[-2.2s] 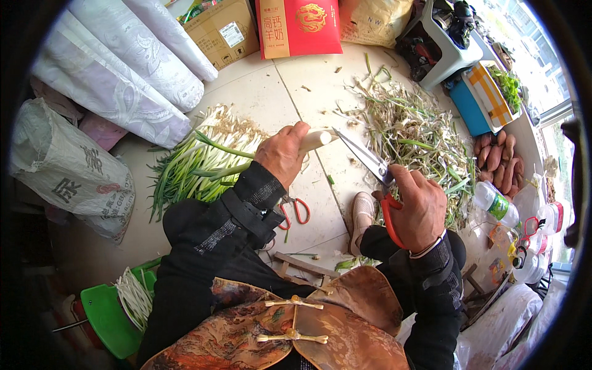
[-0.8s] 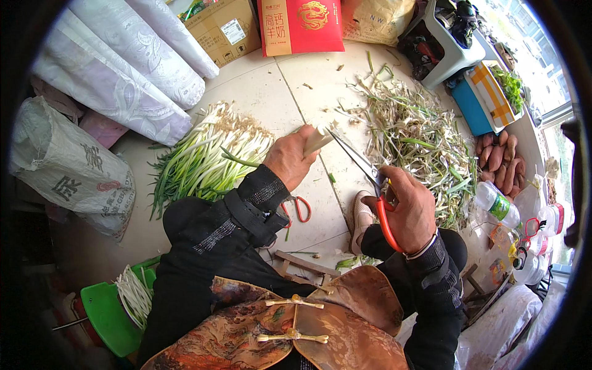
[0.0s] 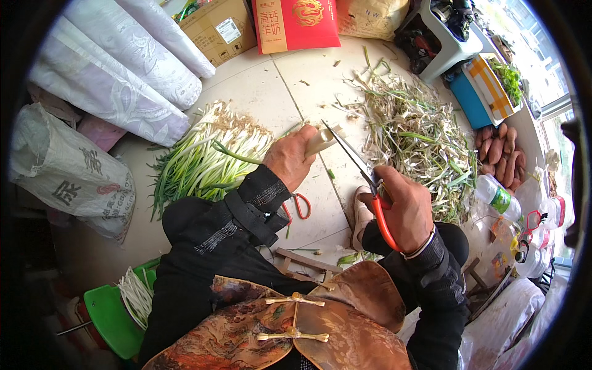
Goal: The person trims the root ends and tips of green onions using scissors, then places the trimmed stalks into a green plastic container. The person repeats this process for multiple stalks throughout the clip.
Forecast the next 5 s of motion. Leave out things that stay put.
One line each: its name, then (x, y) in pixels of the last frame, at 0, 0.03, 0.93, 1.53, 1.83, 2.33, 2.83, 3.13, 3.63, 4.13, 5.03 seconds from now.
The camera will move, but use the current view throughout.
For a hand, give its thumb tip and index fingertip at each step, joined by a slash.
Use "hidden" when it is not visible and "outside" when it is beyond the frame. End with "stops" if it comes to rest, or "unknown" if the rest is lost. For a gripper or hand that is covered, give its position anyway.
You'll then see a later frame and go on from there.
scissors with red and yellow handles: (375, 189) (375, 189) (399, 137) (346, 116) (334, 121) (268, 166) (328, 150) (328, 150) (346, 150) (347, 153) (369, 178)
bunch of green onions: (273, 159) (273, 159) (212, 140) (87, 242) (83, 241) (128, 120) (182, 82) (198, 87) (174, 94) (162, 92) (137, 167)
left hand: (316, 150)/(310, 133) (316, 150)/(311, 132) (120, 110)/(130, 116) (46, 289)/(51, 288) (60, 300)/(65, 302) (52, 182)/(56, 187) (63, 111)/(66, 125) (61, 101)/(61, 118) (57, 107)/(62, 117) (61, 134)/(66, 144) (25, 169)/(31, 161)
right hand: (366, 198)/(379, 174) (366, 198)/(379, 174) (377, 140)/(388, 123) (330, 124)/(339, 114) (320, 133)/(330, 119) (284, 173)/(272, 148) (342, 162)/(342, 135) (345, 162)/(340, 135) (356, 160)/(361, 153) (348, 166)/(357, 153) (375, 200)/(345, 176)

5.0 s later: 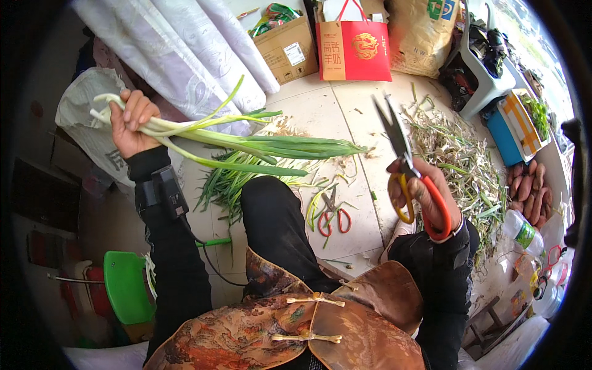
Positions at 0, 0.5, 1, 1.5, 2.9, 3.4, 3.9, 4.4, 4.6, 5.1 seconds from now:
scissors with red and yellow handles: (408, 168) (361, 211) (362, 223) (357, 209) (360, 201) (404, 167) (380, 182) (374, 192) (380, 188) (384, 181)
bunch of green onions: (222, 139) (225, 140) (216, 135) (223, 144) (228, 162) (224, 136) (220, 121) (239, 142) (242, 142) (219, 108)
left hand: (110, 104)/(122, 99) (112, 91)/(128, 82) (105, 91)/(125, 78) (109, 95)/(130, 83) (119, 97)/(143, 90) (113, 103)/(125, 100) (114, 120)/(123, 119) (140, 98)/(150, 98) (145, 92)/(158, 93) (112, 115)/(122, 116)
right hand: (411, 179)/(390, 171) (365, 230)/(346, 223) (374, 243)/(346, 231) (365, 220)/(344, 219) (357, 208)/(344, 208) (403, 167)/(386, 170) (365, 187)/(366, 181) (357, 201)/(366, 180) (363, 197)/(365, 187) (371, 189)/(371, 187)

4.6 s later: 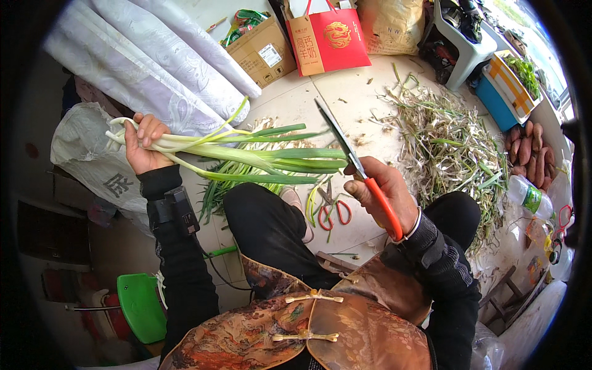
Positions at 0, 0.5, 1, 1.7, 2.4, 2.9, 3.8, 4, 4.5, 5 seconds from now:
scissors with red and yellow handles: (363, 175) (366, 166) (362, 161) (358, 181) (354, 187) (353, 188) (361, 179) (363, 168) (371, 159) (382, 160)
bunch of green onions: (222, 152) (199, 123) (213, 132) (210, 136) (211, 142) (213, 157) (203, 129) (206, 136) (211, 154) (188, 145)
left hand: (125, 122)/(135, 120) (101, 147)/(110, 146) (114, 145)/(121, 145) (111, 143)/(119, 144) (98, 138)/(106, 134) (86, 140)/(97, 131) (94, 144)/(102, 139) (97, 144)/(104, 140) (95, 153)/(102, 149) (98, 159)/(101, 157)
right hand: (345, 186)/(347, 176) (352, 177)/(354, 175) (355, 167)/(346, 162) (343, 194)/(352, 175) (336, 203)/(346, 177) (335, 201)/(344, 183) (345, 191)/(349, 180) (355, 177)/(348, 170) (362, 160)/(356, 164) (371, 157)/(366, 163)

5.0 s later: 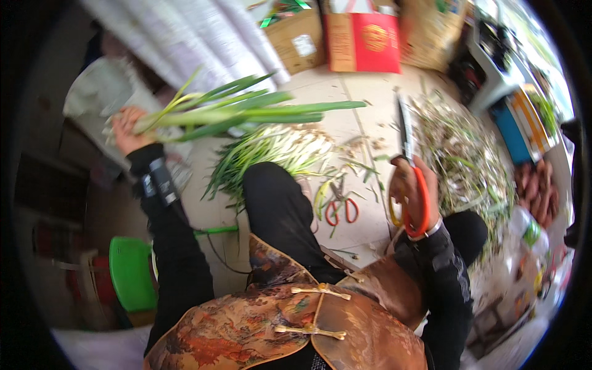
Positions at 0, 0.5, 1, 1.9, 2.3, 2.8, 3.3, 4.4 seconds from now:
scissors with red and yellow handles: (409, 165) (395, 159) (386, 161) (332, 213) (316, 225) (313, 223) (317, 212) (334, 199)
bunch of green onions: (213, 116) (140, 169) (113, 280) (163, 175) (190, 147) (189, 152) (191, 151) (119, 265)
left hand: (115, 114)/(120, 113) (86, 156)/(94, 157) (93, 243)/(97, 248) (120, 106)/(135, 105) (145, 69)/(167, 67) (144, 64)/(166, 67) (149, 64)/(169, 70) (126, 246)/(119, 238)
right hand: (399, 160)/(392, 165) (385, 159)/(381, 162) (378, 157)/(378, 165) (317, 237)/(323, 195) (305, 243)/(297, 226) (304, 238)/(296, 227) (307, 229)/(299, 216) (324, 208)/(330, 198)

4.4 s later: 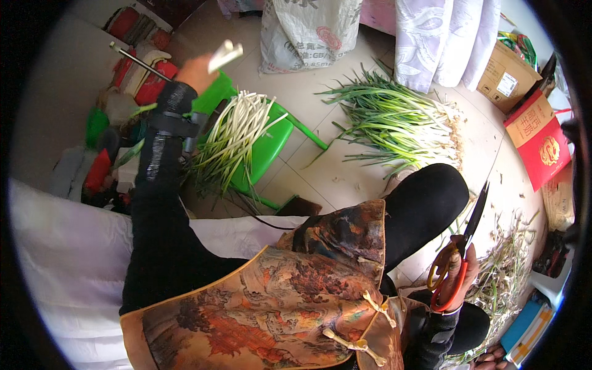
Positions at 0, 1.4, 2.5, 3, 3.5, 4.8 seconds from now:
scissors with red and yellow handles: (461, 248) (516, 261) (520, 248) (519, 240) (522, 252) (524, 265)
bunch of green onions: (190, 85) (237, 139) hidden hidden hidden hidden
left hand: (215, 72)/(215, 60) (224, 127)/(213, 113) (272, 154)/(272, 142) (292, 176)/(291, 166) (353, 173)/(357, 171) (424, 115)/(427, 114)
right hand: (455, 250)/(453, 239) (516, 261)/(515, 248) (521, 244)/(515, 233) (522, 235)/(517, 225) (522, 245)/(518, 239) (524, 259)/(516, 261)

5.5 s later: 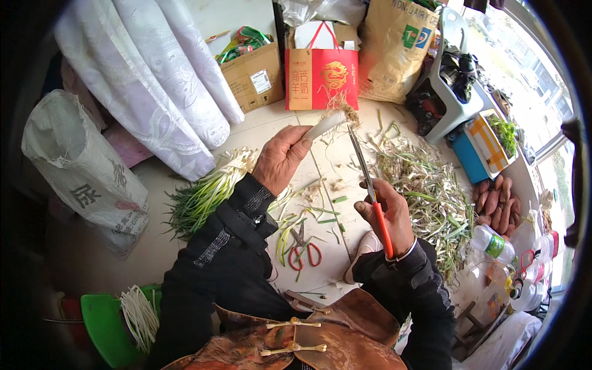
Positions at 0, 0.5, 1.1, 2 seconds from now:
scissors with red and yellow handles: (373, 196) (378, 178) (363, 189) (400, 185)
single green onion with roots: (313, 133) (321, 128) (316, 155) (337, 160)
left hand: (309, 140)/(314, 130) (318, 136)/(321, 135) (314, 160)/(315, 158) (333, 161)/(341, 166)
right hand: (353, 205)/(365, 189) (368, 183)/(365, 186) (360, 191)/(351, 197) (393, 179)/(385, 190)

